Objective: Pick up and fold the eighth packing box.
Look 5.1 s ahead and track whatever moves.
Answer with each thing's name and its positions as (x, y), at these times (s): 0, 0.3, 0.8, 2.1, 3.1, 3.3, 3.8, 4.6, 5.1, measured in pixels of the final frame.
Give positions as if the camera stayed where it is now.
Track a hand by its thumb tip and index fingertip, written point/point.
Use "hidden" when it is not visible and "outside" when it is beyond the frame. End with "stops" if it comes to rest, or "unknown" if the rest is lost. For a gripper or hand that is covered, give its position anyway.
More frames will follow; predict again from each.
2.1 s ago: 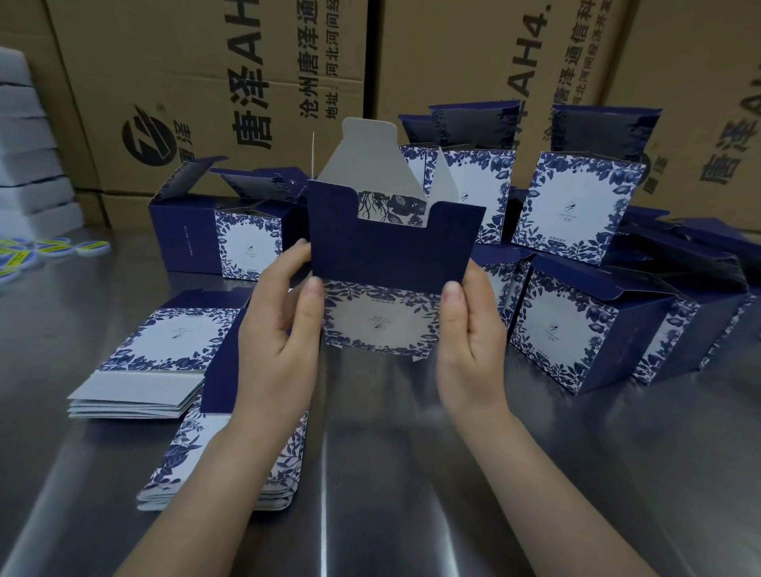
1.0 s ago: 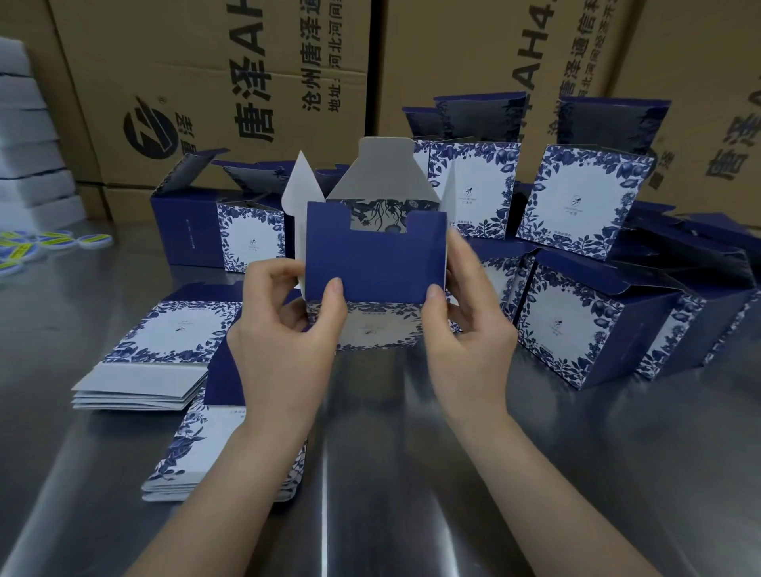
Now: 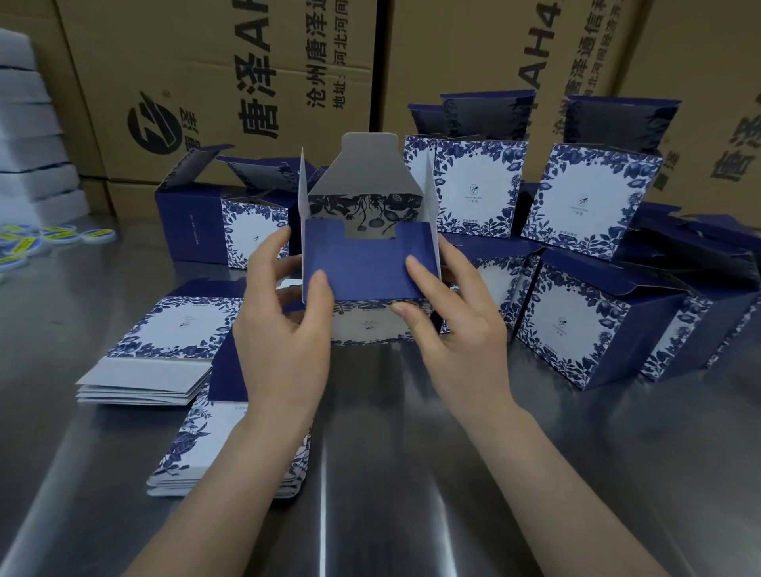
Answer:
navy and white floral packing box: (370, 253) (370, 255) (398, 273) (405, 300) (408, 313) (409, 314) (396, 307) (399, 307) (400, 314)
left hand: (323, 271)/(297, 223) (314, 274)/(303, 221) (336, 302)/(343, 258) (363, 298)/(381, 284) (344, 257)/(351, 226) (341, 257)/(351, 224) (336, 262)/(334, 221) (350, 272)/(331, 204) (337, 270)/(356, 246)
right hand: (404, 298)/(419, 258) (399, 301)/(413, 264) (438, 280)/(450, 220) (447, 278)/(505, 217) (458, 262)/(458, 237) (457, 262)/(458, 233) (444, 273)/(447, 222) (448, 280)/(456, 206) (451, 281)/(433, 244)

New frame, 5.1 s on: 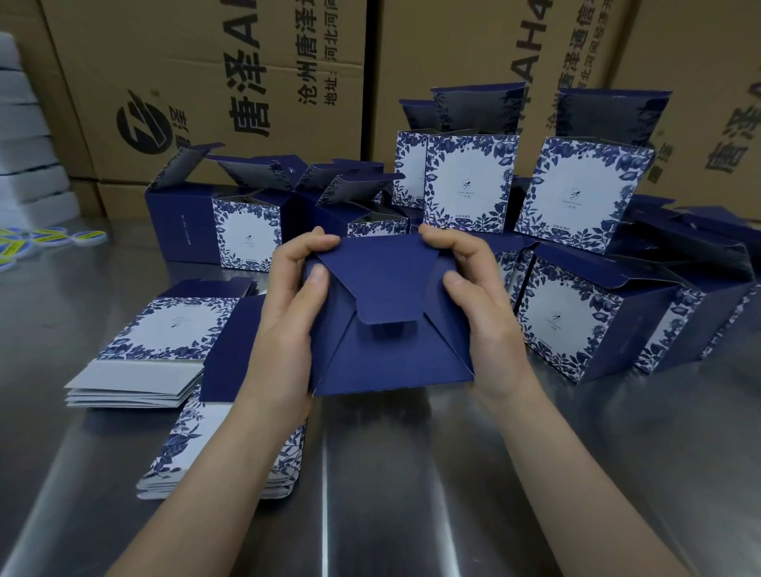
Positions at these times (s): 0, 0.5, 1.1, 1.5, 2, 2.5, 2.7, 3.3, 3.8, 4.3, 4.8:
navy and white floral packing box: (390, 312) (392, 335) (382, 347) (381, 347) (379, 340) (379, 342) (379, 344) (379, 347) (378, 344) (376, 327) (313, 272)
left hand: (325, 268)/(343, 243) (358, 286)/(353, 246) (355, 285)/(356, 284) (357, 289)/(358, 285) (373, 311)/(365, 272) (365, 310)/(362, 277) (365, 311)/(362, 277) (362, 310)/(360, 277) (365, 310)/(363, 275) (372, 312)/(357, 279) (381, 327)/(374, 254)
right hand: (442, 277)/(423, 240) (423, 275)/(423, 252) (411, 286)/(417, 279) (408, 290)/(410, 283) (381, 320)/(396, 275) (379, 316)/(398, 273) (380, 316)/(398, 278) (381, 314)/(398, 283) (381, 316)/(396, 275) (401, 295)/(406, 244) (369, 325)/(379, 270)

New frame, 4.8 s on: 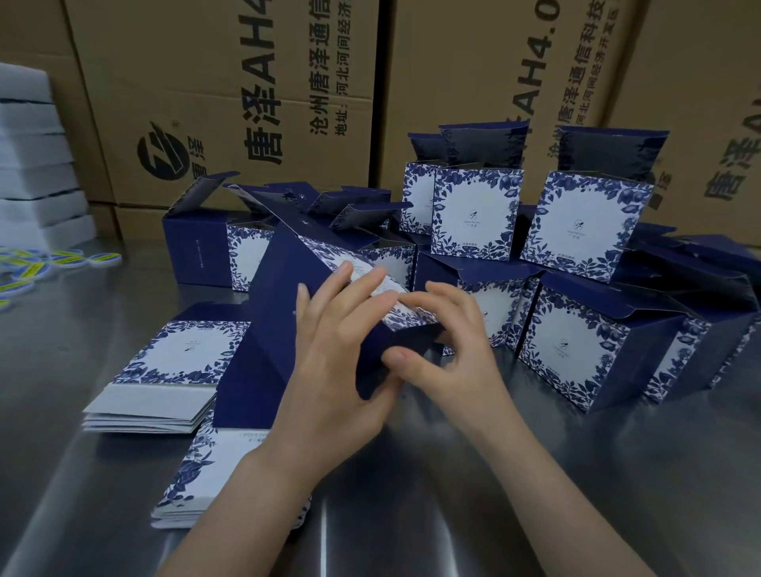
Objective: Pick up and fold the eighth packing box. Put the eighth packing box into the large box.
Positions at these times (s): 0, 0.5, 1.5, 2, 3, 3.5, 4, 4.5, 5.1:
navy and white floral packing box: (331, 303) (372, 286) (393, 332) (392, 352) (385, 362) (383, 349) (388, 322) (397, 312) (398, 319)
left hand: (395, 357)/(390, 288) (298, 306)/(259, 256) (351, 313)/(343, 267) (365, 337)/(366, 308) (347, 329)/(360, 333) (369, 335)/(338, 276) (349, 331)/(320, 272) (356, 356)/(326, 270) (369, 358)/(333, 290)
right hand: (385, 357)/(393, 301) (454, 301)/(437, 302) (456, 301)/(444, 259) (456, 316)/(422, 303) (451, 322)/(416, 341) (412, 336)/(411, 292) (447, 318)/(456, 269) (456, 341)/(466, 277) (404, 336)/(390, 312)

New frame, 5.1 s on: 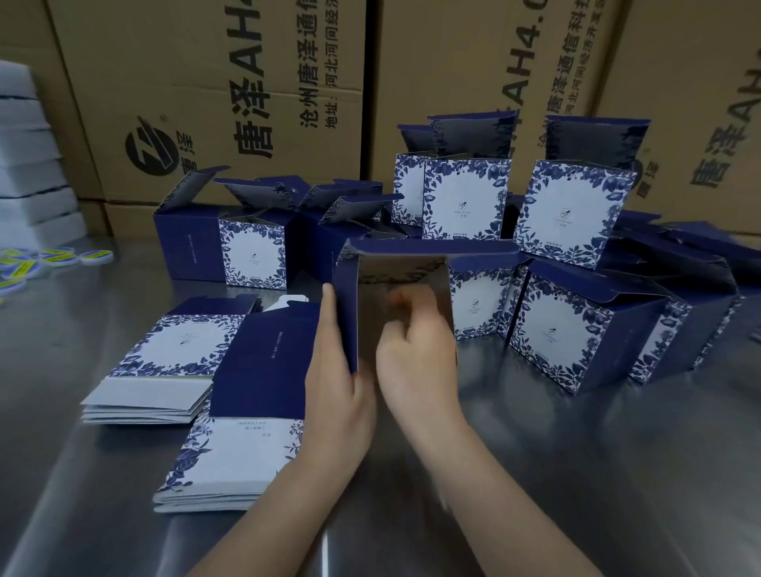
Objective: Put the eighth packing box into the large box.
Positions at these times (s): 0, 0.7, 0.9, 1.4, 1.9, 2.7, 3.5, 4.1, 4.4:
navy and white floral packing box: (390, 307) (402, 307) (403, 306) (401, 305) (402, 307) (400, 306) (388, 292) (397, 300) (406, 323)
left hand: (362, 346)/(326, 281) (354, 366)/(343, 291) (354, 368)/(343, 292) (351, 368)/(338, 293) (349, 368)/(337, 294) (347, 366)/(334, 293) (365, 334)/(325, 267) (374, 337)/(343, 261) (351, 283)/(364, 257)
right hand: (395, 324)/(381, 301) (365, 331)/(380, 333) (365, 328)/(379, 333) (360, 339)/(375, 337) (347, 340)/(353, 345) (347, 331)/(348, 331) (357, 307)/(325, 307) (429, 285)/(436, 245) (439, 279)/(451, 254)

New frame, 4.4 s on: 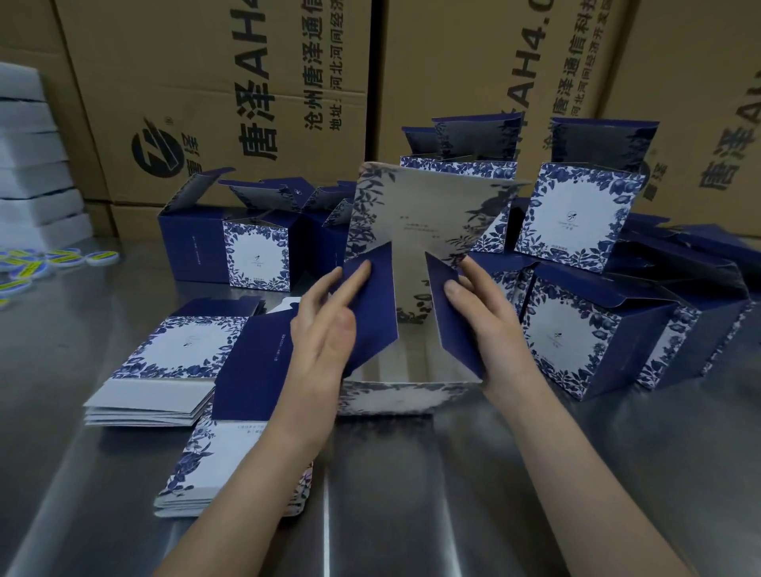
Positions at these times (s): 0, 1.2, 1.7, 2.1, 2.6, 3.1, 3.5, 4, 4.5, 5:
navy and white floral packing box: (410, 327) (393, 372) (393, 372) (393, 370) (394, 381) (396, 374) (393, 355) stops
left hand: (355, 287)/(368, 261) (342, 330)/(368, 327) (336, 333)/(355, 328) (336, 326)/(321, 260) (325, 321)/(345, 304) (338, 318)/(348, 309) (352, 307)/(357, 299) (371, 336)/(381, 316) (378, 335)/(381, 319) (376, 333)/(383, 316)
right hand: (444, 283)/(455, 258) (428, 306)/(438, 291) (429, 330)/(425, 315) (430, 308)/(449, 263) (451, 308)/(429, 305) (444, 306)/(440, 308) (423, 322)/(415, 309) (413, 329)/(414, 315) stops

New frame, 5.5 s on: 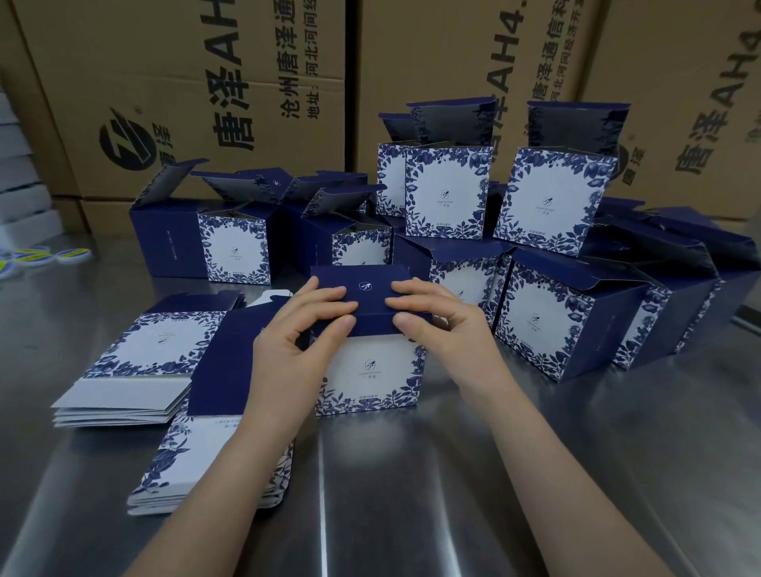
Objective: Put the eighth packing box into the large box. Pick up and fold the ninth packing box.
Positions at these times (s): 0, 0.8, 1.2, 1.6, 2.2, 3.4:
navy and white floral packing box: (367, 339) (364, 330) (363, 308) (369, 289) (368, 286) (384, 277)
navy and white floral packing box: (227, 393) (227, 393) (227, 393) (227, 393) (233, 393) (294, 269)
left hand: (348, 321)/(357, 305) (345, 328)/(323, 269) (314, 344)/(317, 328) (317, 384)/(299, 346) (294, 377)/(291, 340) (344, 328)/(343, 287)
right hand: (390, 318)/(385, 302) (386, 318)/(389, 282) (383, 293)/(385, 263) (389, 270)/(394, 253) (402, 280)/(403, 235) (338, 277)/(320, 273)

